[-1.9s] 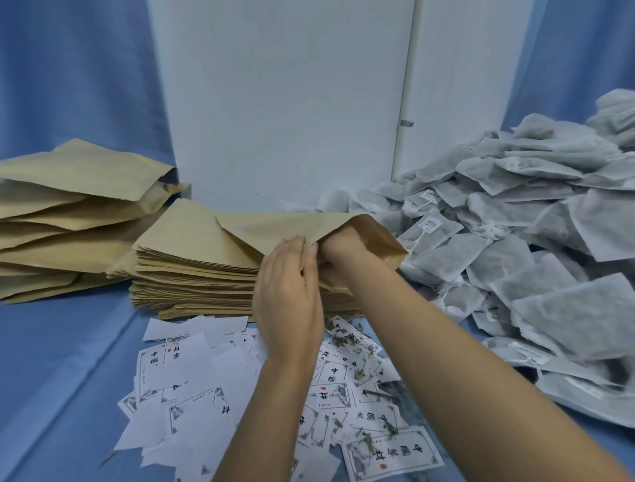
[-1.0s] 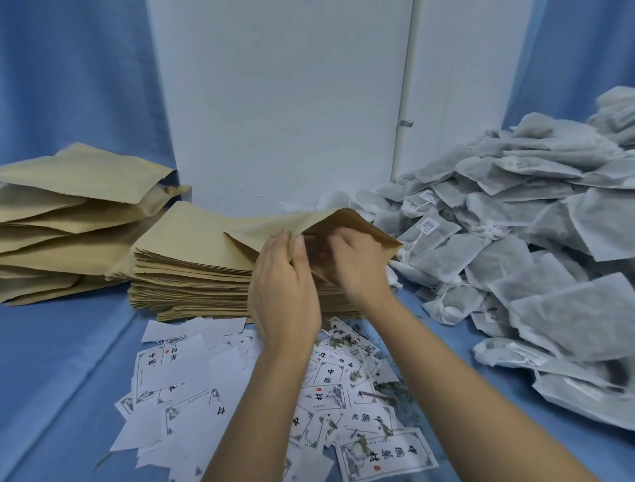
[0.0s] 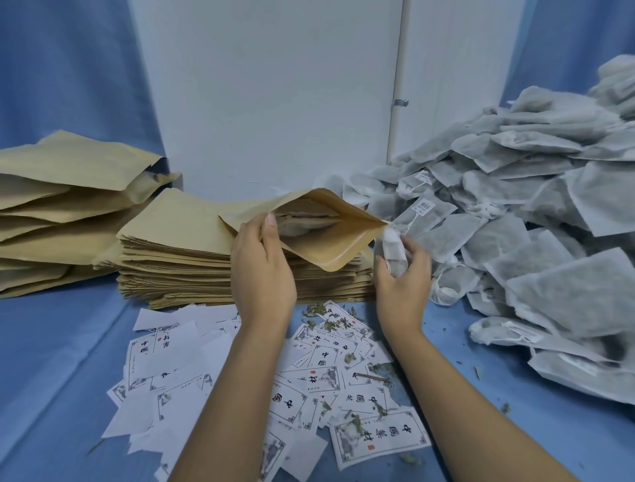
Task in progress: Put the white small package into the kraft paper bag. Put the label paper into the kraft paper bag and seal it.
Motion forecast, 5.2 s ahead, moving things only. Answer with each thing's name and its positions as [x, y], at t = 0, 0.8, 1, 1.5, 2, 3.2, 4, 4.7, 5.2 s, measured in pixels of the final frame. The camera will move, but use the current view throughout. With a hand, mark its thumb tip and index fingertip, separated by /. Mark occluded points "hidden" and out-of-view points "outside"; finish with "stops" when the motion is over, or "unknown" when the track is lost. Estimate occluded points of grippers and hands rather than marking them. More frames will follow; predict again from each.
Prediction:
kraft paper bag: [308, 223] [304, 211] [297, 213] [289, 210] [302, 212] [309, 226] [294, 216] [300, 213] [309, 224]
small white sachet: [394, 251] [332, 246] [322, 243] hidden hidden [310, 231] hidden hidden [315, 229]
printed label paper: hidden hidden hidden hidden hidden [313, 336] [304, 245] stops
left hand: [262, 215]/[278, 217] [258, 220]/[275, 224] [279, 224]/[286, 223] [290, 221]/[291, 215] [287, 221]/[293, 226] [271, 226]/[274, 214] [273, 229]/[276, 216] [277, 223]/[280, 213] [266, 221]/[274, 219]
right hand: [381, 252]/[400, 233] [328, 231]/[321, 240] [338, 240]/[333, 256] [310, 221]/[301, 228] [305, 223]/[303, 222] [321, 342]/[288, 316] [322, 219]/[310, 217] [314, 239]/[322, 247] [283, 250]/[285, 317]

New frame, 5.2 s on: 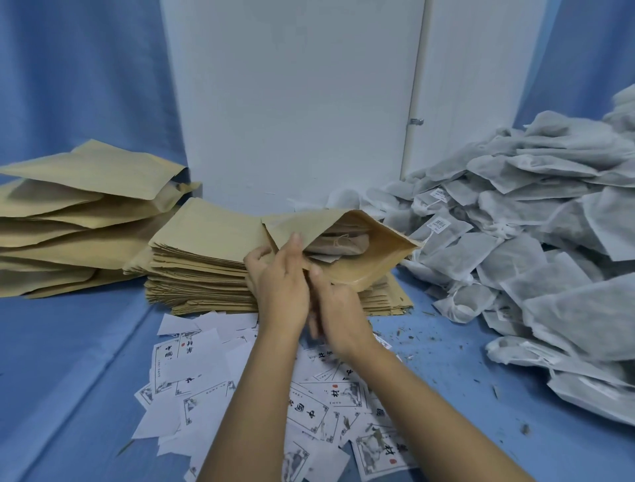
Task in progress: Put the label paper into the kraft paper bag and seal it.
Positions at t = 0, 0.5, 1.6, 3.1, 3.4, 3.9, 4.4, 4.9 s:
kraft paper bag: [332, 238] [333, 237] [335, 240] [332, 243] [320, 242] [312, 243] [304, 243] [287, 245]
left hand: [292, 235]/[298, 232] [315, 267]/[315, 276] [310, 265]/[299, 271] [303, 269]/[297, 277] [300, 261]/[307, 278] [297, 264]/[295, 271] [296, 261]/[299, 275] [302, 268]/[299, 278]
right hand: [308, 263]/[307, 328] [321, 268]/[321, 277] [342, 261]/[342, 272] [349, 266]/[349, 275] [322, 266]/[319, 282] [327, 269]/[332, 280] [325, 271]/[329, 283] [324, 275]/[329, 286]

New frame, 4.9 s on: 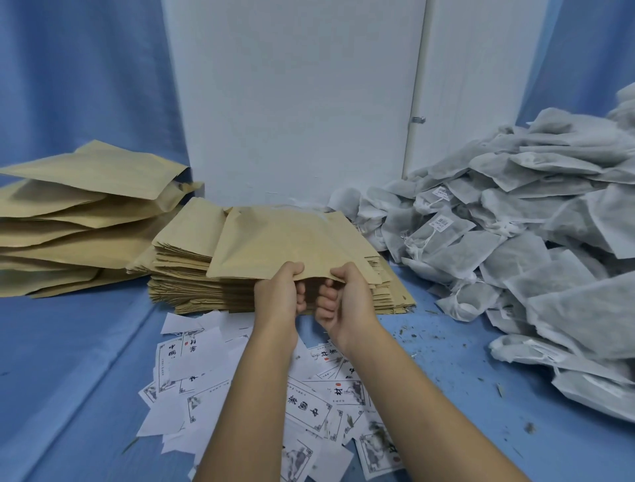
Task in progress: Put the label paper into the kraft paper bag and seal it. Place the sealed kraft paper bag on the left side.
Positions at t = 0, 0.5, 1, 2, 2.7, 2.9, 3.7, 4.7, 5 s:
kraft paper bag: [290, 244] [281, 241] [268, 240] [290, 242] [304, 247] [294, 248] [154, 157] [69, 143] [69, 143]
left hand: [304, 267]/[301, 277] [302, 265]/[307, 278] [308, 272]/[307, 281] [291, 267]/[296, 282] [230, 259]/[251, 273] [208, 256]/[236, 262] [138, 165]/[135, 161] [143, 188]/[133, 174] [249, 237]/[252, 223]
right hand: [327, 274]/[331, 284] [333, 269]/[338, 284] [329, 281]/[342, 287] [335, 267]/[333, 283] [377, 267]/[364, 276] [366, 264]/[351, 279] [222, 194]/[233, 187] [191, 199]/[185, 190] [263, 260]/[265, 256]

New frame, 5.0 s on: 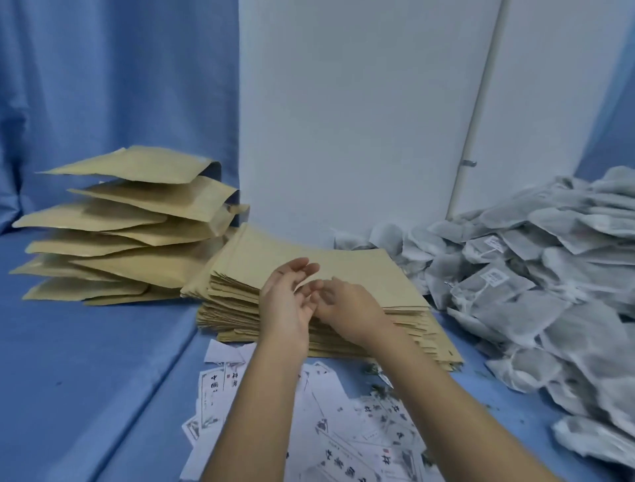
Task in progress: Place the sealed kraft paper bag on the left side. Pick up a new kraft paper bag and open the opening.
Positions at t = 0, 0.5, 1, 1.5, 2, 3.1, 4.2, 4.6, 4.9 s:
kraft paper bag: [322, 268] [321, 252] [319, 281] [372, 255] [361, 289] [381, 293] [355, 272] [361, 288] [374, 297]
left hand: [303, 276]/[309, 264] [258, 298]/[278, 298] [271, 281]/[285, 256] [337, 302]/[372, 269] [348, 305]/[355, 296] [302, 326]/[323, 295] [315, 322]/[319, 301] [301, 296]/[252, 248] [330, 285]/[322, 263]
right hand: [310, 298]/[311, 292] [356, 302]/[350, 307] [379, 328]/[360, 301] [356, 304]/[367, 300] [355, 320]/[367, 317] [384, 307]/[378, 306] [392, 320]/[365, 270] [398, 302]/[403, 267] [400, 299]/[405, 267]

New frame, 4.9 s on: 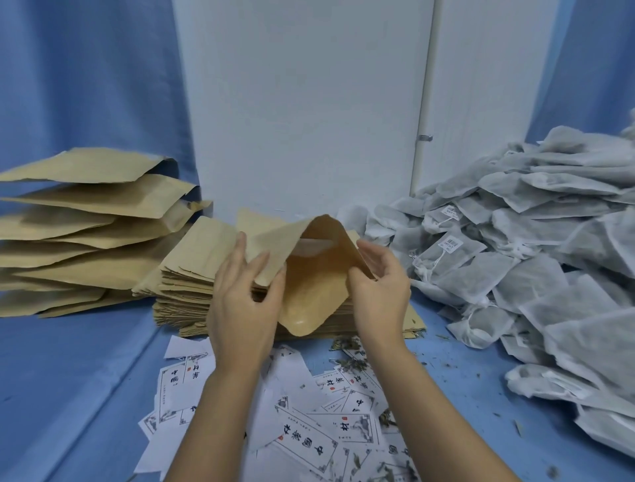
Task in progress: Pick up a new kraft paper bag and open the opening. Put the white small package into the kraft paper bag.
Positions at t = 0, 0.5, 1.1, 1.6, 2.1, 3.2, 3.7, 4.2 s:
kraft paper bag: [303, 266] [305, 268] [301, 158] [303, 172] [293, 176] [308, 163] [312, 171] [338, 161]
left hand: [278, 265]/[271, 245] [261, 261]/[257, 239] [256, 147]/[265, 169] [267, 147]/[271, 166] [254, 154]/[258, 172] [264, 147]/[273, 169] [269, 158]/[278, 178] [286, 156]/[298, 178]
right hand: [352, 272]/[354, 240] [379, 247]/[353, 238] [353, 212]/[343, 201] [327, 242]/[324, 224] [326, 245]/[329, 225] [361, 236]/[377, 224] [369, 247]/[368, 243] [390, 259]/[397, 267]

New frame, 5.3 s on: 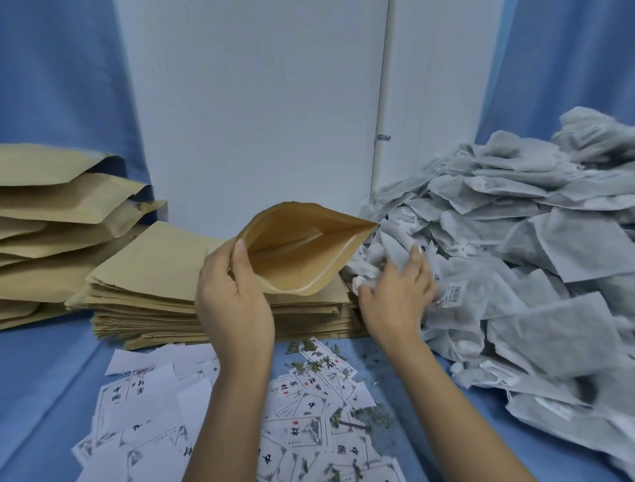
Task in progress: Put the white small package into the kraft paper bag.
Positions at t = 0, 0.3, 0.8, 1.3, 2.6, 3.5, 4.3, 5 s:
kraft paper bag: [300, 248] [302, 248] [292, 236] [276, 230] [262, 252] [266, 252] [281, 250] [299, 263]
bunch of small white sachets: [382, 262] [379, 274] [370, 253] [331, 281] [346, 283] [329, 275] [313, 265] [299, 256]
left hand: [234, 245]/[244, 236] [234, 244]/[247, 236] [219, 240]/[229, 229] [202, 238]/[211, 225] [270, 257]/[271, 246] [282, 263]/[286, 249] [264, 262]/[274, 250] [265, 264]/[273, 248]
right hand: [371, 285]/[384, 270] [368, 299]/[386, 272] [367, 245]/[368, 248] [348, 261]/[350, 241] [358, 270]/[345, 257] [341, 268]/[326, 245] [292, 255]/[292, 273] [373, 290]/[376, 283]

